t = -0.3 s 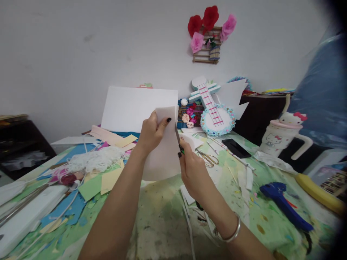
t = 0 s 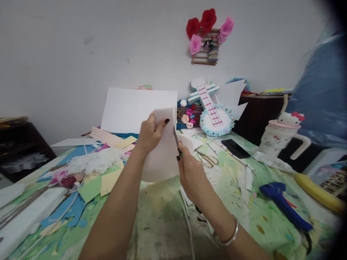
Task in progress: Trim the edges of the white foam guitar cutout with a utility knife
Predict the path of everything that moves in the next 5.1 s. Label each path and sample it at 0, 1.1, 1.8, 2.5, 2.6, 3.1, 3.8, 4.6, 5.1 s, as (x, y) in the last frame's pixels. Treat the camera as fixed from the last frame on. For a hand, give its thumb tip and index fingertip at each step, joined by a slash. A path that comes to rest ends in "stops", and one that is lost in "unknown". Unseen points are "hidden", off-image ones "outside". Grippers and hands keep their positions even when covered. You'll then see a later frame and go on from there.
white foam guitar cutout: (162, 155) (162, 155) (161, 155) (164, 152) (164, 152) (166, 150) (167, 148) (171, 134) (179, 125)
green and black utility knife: (180, 152) (182, 153) (205, 192) (187, 140) (188, 140) (196, 144) (203, 161) (204, 159) (203, 156)
left hand: (168, 119)/(164, 117) (168, 119)/(163, 121) (165, 119)/(159, 123) (169, 122)/(168, 125) (170, 124)/(171, 127) (167, 124)/(170, 127) (165, 138)/(165, 134) (161, 128)/(160, 127) (170, 127)/(164, 124)
right hand: (181, 160)/(177, 143) (185, 160)/(177, 145) (181, 149)/(174, 144) (170, 128)/(178, 118) (171, 127)/(180, 119) (182, 129)/(186, 122) (193, 144)/(196, 141) (198, 144)/(204, 143) (199, 140)/(204, 140)

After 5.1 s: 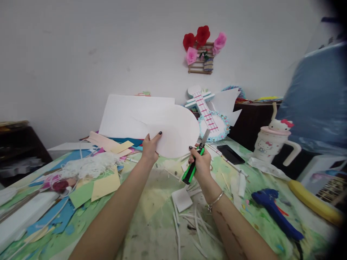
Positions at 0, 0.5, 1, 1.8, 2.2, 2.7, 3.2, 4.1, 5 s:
white foam guitar cutout: (172, 131) (159, 138) (160, 140) (167, 146) (156, 184) (153, 195) (155, 198) (151, 206) (157, 212)
green and black utility knife: (195, 162) (196, 150) (181, 157) (192, 157) (170, 208) (176, 229) (183, 209) (189, 207) (188, 212)
left hand: (163, 133)/(158, 130) (154, 144)/(148, 141) (153, 147)/(153, 145) (157, 150)/(157, 147) (147, 142)/(153, 140) (147, 142)/(144, 154) (156, 142)/(150, 155) (157, 144)/(147, 160) (161, 147)/(153, 162)
right hand: (191, 146)/(197, 145) (187, 148)/(189, 144) (176, 158)/(176, 156) (185, 155)/(192, 164) (166, 200)/(171, 210) (155, 240)/(177, 228) (167, 216)/(187, 213) (171, 214)/(192, 209) (170, 220)/(193, 211)

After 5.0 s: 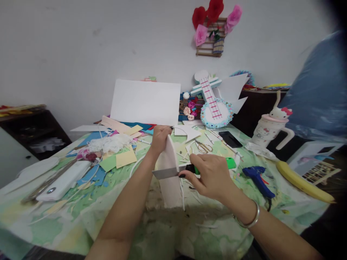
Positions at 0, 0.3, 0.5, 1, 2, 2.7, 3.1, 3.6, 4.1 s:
white foam guitar cutout: (170, 172) (170, 172) (170, 172) (171, 175) (173, 184) (173, 183) (174, 185) (172, 185) (176, 188)
green and black utility knife: (192, 169) (197, 167) (201, 166) (199, 166) (198, 171) (192, 174) (191, 177) (192, 176) (194, 175)
left hand: (172, 127)/(166, 139) (170, 128)/(162, 138) (169, 128)/(162, 138) (175, 130)/(167, 140) (182, 134)/(174, 147) (173, 129)/(172, 144) (173, 130)/(170, 146) (171, 130)/(169, 146) (177, 133)/(174, 148)
right hand: (181, 171)/(195, 170) (185, 169)/(199, 169) (188, 167)/(201, 167) (186, 168)/(199, 168) (187, 174)/(199, 171) (191, 177)/(194, 175) (190, 179)/(182, 168) (192, 178)/(179, 162) (192, 176)/(186, 168)

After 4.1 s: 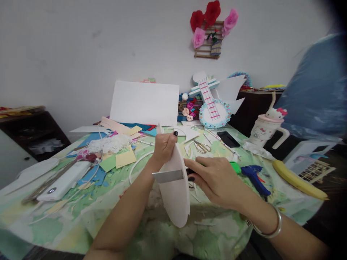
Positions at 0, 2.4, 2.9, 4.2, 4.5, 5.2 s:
green and black utility knife: (191, 173) (201, 183) (199, 184) (194, 189) stops
left hand: (175, 133)/(173, 148) (173, 130)/(172, 145) (168, 131)/(164, 149) (168, 130)/(166, 147) unknown
right hand: (190, 174)/(184, 166) (201, 187)/(191, 170) (198, 188)/(189, 176) (194, 194)/(182, 178) (196, 193)/(184, 175) (191, 193)/(188, 184)

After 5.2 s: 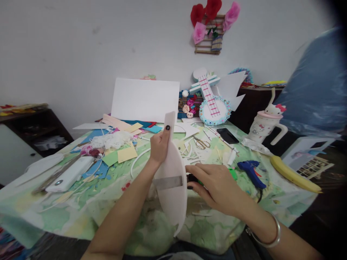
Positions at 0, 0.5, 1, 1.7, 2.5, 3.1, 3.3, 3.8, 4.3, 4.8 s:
green and black utility knife: (192, 178) (189, 179) (194, 175) (190, 177) (192, 177) (191, 176) (193, 176) (191, 173) (192, 172) (191, 168)
left hand: (168, 127)/(162, 143) (165, 126)/(164, 143) (167, 126)/(161, 142) (167, 127)/(165, 144) (170, 130)/(166, 146) (166, 129)/(165, 145) (169, 130)/(166, 147) (171, 132)/(168, 150) stops
right hand: (188, 183)/(186, 175) (188, 183)/(178, 171) (191, 179)/(180, 167) (190, 181)/(178, 168) (189, 180)/(179, 172) (189, 181)/(178, 168) (190, 179)/(182, 173) (187, 177)/(180, 172) (190, 175)/(180, 166) (187, 171)/(179, 163)

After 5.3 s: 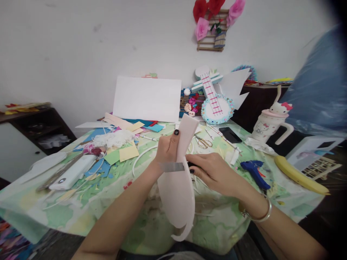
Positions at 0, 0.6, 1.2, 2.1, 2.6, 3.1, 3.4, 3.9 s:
white foam guitar cutout: (176, 185) (176, 185) (174, 184) (168, 161) (169, 152) (166, 162) (172, 164) (172, 164)
green and black utility knife: (192, 166) (191, 164) (191, 161) (196, 155) (189, 145) (198, 142) (193, 138) (193, 138)
left hand: (179, 132)/(173, 150) (180, 132)/(174, 151) (180, 133)/(175, 151) (160, 115)/(164, 129) (159, 115)/(163, 128) (165, 125)/(162, 137) (173, 128)/(167, 139) (175, 129)/(169, 141)
right hand: (188, 168)/(184, 166) (187, 166)/(187, 167) (185, 165)/(186, 165) (186, 145)/(187, 151) (179, 139)/(183, 144) (187, 137)/(187, 139) (182, 139)/(181, 141) (183, 142)/(183, 142)

